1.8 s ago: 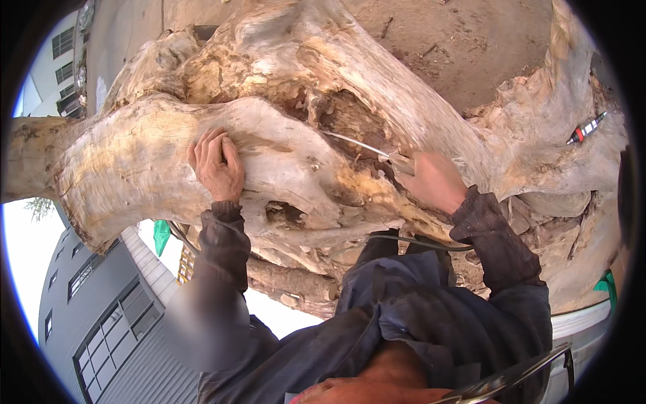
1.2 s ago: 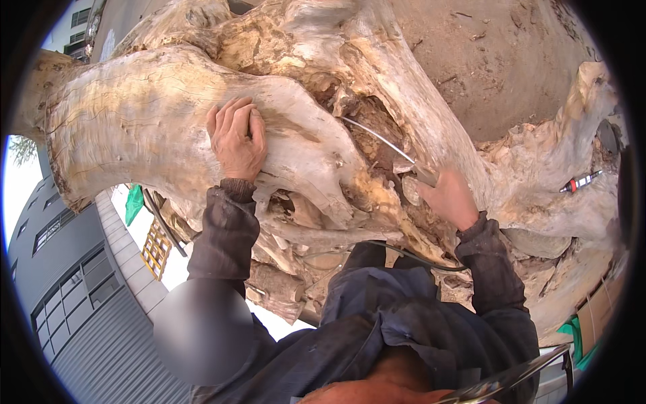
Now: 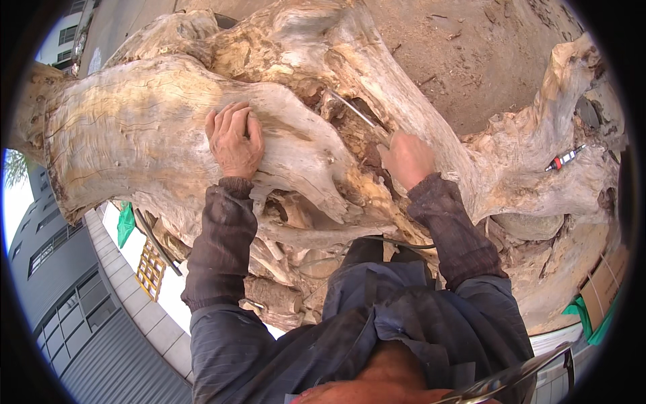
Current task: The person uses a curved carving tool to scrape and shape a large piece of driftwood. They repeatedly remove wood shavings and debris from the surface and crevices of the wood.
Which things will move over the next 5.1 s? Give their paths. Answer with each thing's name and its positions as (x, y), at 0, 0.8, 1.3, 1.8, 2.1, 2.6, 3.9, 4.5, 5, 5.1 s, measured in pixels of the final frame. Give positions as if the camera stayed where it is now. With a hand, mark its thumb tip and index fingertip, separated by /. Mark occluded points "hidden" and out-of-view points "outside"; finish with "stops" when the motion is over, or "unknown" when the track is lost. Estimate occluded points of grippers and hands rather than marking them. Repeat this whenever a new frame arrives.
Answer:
air blow gun with long curved metal nozzle and hose: (373, 125) (407, 179) (410, 175) (432, 161) (433, 161) (433, 168) (425, 187) (427, 174) (413, 172) (412, 170)
left hand: (250, 116)/(250, 110) (241, 124)/(244, 115) (240, 124)/(241, 117) (301, 89)/(303, 81) (312, 99)/(304, 99) (309, 99)/(298, 102) (306, 98)/(296, 99) (311, 100)/(308, 90) (257, 148)/(255, 127) (257, 150)/(254, 130)
right hand: (380, 151)/(397, 153) (416, 194)/(429, 196) (421, 190)/(428, 190) (428, 178)/(428, 177) (429, 175)/(427, 175) (428, 179)/(433, 178) (427, 187)/(432, 178) (427, 184)/(435, 177) (417, 190)/(419, 186) (415, 189)/(417, 184)

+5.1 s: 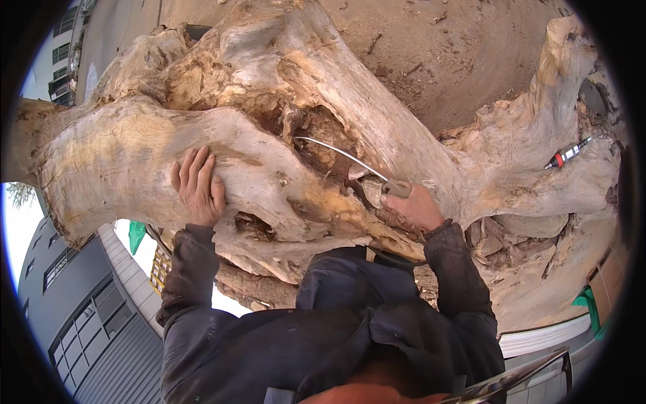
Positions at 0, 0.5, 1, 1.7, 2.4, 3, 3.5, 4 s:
air blow gun with long curved metal nozzle and hose: (385, 179) (364, 151) (373, 135) (383, 137) (431, 302) (319, 273) (322, 275) (308, 281)
left hand: (216, 176)/(212, 156) (221, 164)/(217, 153) (231, 150)/(226, 150) (345, 320)/(346, 314) (318, 289)/(320, 283) (355, 337)/(376, 317) (344, 312)/(343, 299) (348, 320)/(346, 310)
right hand: (386, 201)/(392, 192) (371, 171)/(381, 175) (378, 152)/(393, 155) (386, 146)/(404, 155) (425, 315)/(440, 310) (324, 282)/(335, 287) (311, 269)/(331, 263) (311, 285)/(320, 285)

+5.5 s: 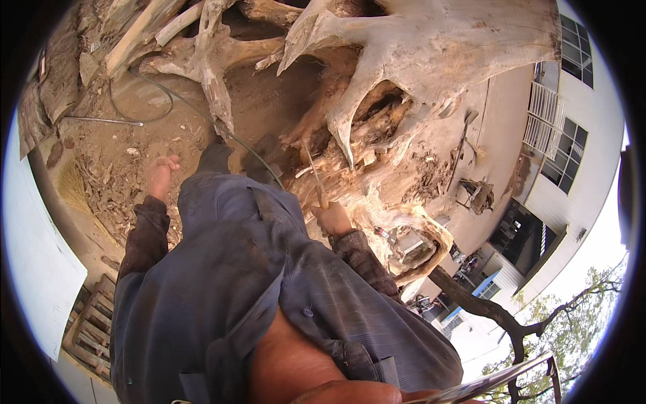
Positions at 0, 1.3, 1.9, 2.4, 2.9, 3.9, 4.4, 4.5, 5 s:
air blow gun with long curved metal nozzle and hose: (320, 187) (372, 155) (375, 148) (373, 149) (368, 148) (380, 141) stops
left hand: (168, 167)/(173, 163) (159, 171)/(163, 171) (162, 175)/(165, 173) (164, 179)/(166, 174) (168, 181)/(168, 177) (174, 180)/(174, 176) (175, 186)/(175, 182) (176, 184)/(177, 179) (177, 192)/(182, 188)
right hand: (312, 207)/(317, 217) (355, 170)/(357, 182) (359, 162)/(361, 173) (358, 167)/(363, 172) (354, 167)/(357, 179) (363, 157)/(366, 166) (362, 146)/(373, 159) (362, 146)/(373, 160) (365, 147)/(367, 158)

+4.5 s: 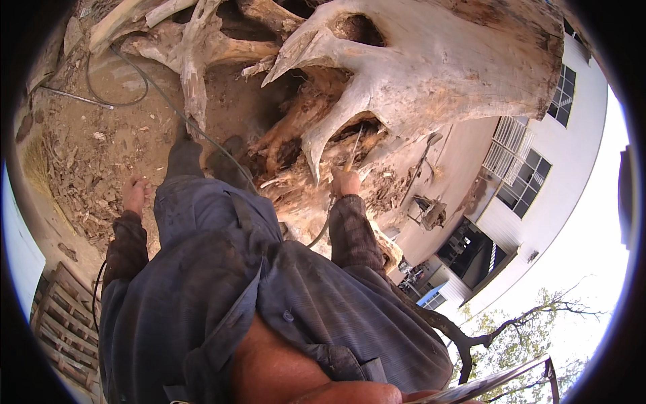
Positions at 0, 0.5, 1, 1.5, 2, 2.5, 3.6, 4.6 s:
air blow gun with long curved metal nozzle and hose: (351, 161) (352, 162) (339, 177) (343, 190) (299, 178) (303, 156) (286, 133) (330, 138)
left hand: (142, 181)/(142, 176) (142, 190)/(147, 186) (140, 184)/(144, 180) (148, 180)/(152, 183) (151, 180)/(154, 180) (150, 207)/(153, 204) (146, 215)/(150, 207) (149, 186)/(152, 189)
right hand: (331, 167)/(339, 181) (334, 169)/(334, 180) (324, 191)/(327, 203) (325, 208)/(327, 221) (285, 197)/(289, 207) (281, 173)/(295, 181) (269, 145)/(277, 153) (308, 154)/(314, 160)

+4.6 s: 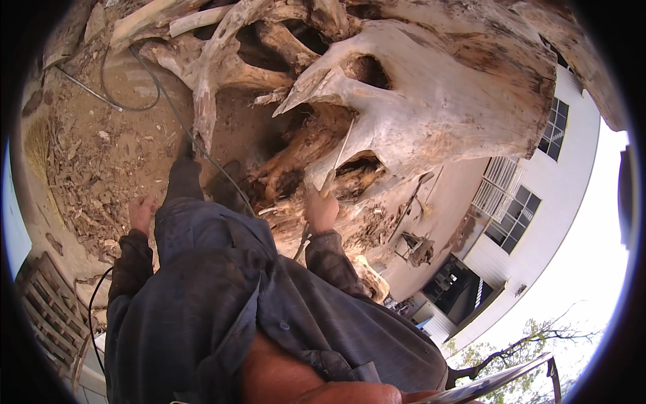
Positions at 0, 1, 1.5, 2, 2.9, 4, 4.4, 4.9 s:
air blow gun with long curved metal nozzle and hose: (332, 173) (310, 167) (313, 169) (309, 167) (309, 156) (289, 177) (294, 172) (296, 190)
left hand: (150, 195)/(153, 199) (146, 202)/(150, 197) (141, 186)/(146, 190) (130, 188)/(134, 185) (140, 188)/(146, 185) (135, 188)/(143, 188) (138, 171)/(140, 175) (123, 172)/(131, 168)
right hand: (310, 186)/(315, 193) (295, 181)/(299, 192) (299, 182)/(302, 193) (292, 185)/(293, 195) (292, 176)/(294, 187) (273, 200)/(276, 203) (276, 193)/(278, 200) (277, 208)/(279, 211)

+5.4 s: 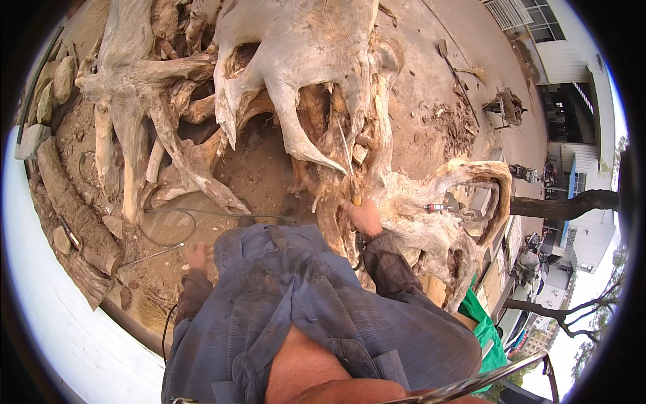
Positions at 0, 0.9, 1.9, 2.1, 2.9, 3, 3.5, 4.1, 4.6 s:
air blow gun with long curved metal nozzle and hose: (353, 182) (345, 175) (330, 176) (344, 133) (394, 66) (350, 61) (366, 108) (389, 149) (388, 144)
left hand: (202, 244)/(205, 244) (201, 260)/(205, 258) (195, 234)/(196, 239) (197, 235)/(195, 232) (195, 238)/(198, 234) (193, 235)/(196, 231) (196, 246)/(196, 240) (200, 171)/(202, 159) (305, 24)/(310, 3)
right hand: (341, 201)/(346, 208) (338, 196)/(348, 199) (324, 201)/(330, 200) (330, 156)/(338, 149) (373, 77)/(374, 89) (342, 78)/(352, 81) (353, 122)/(362, 134) (381, 158)/(386, 166) (380, 150)/(385, 159)

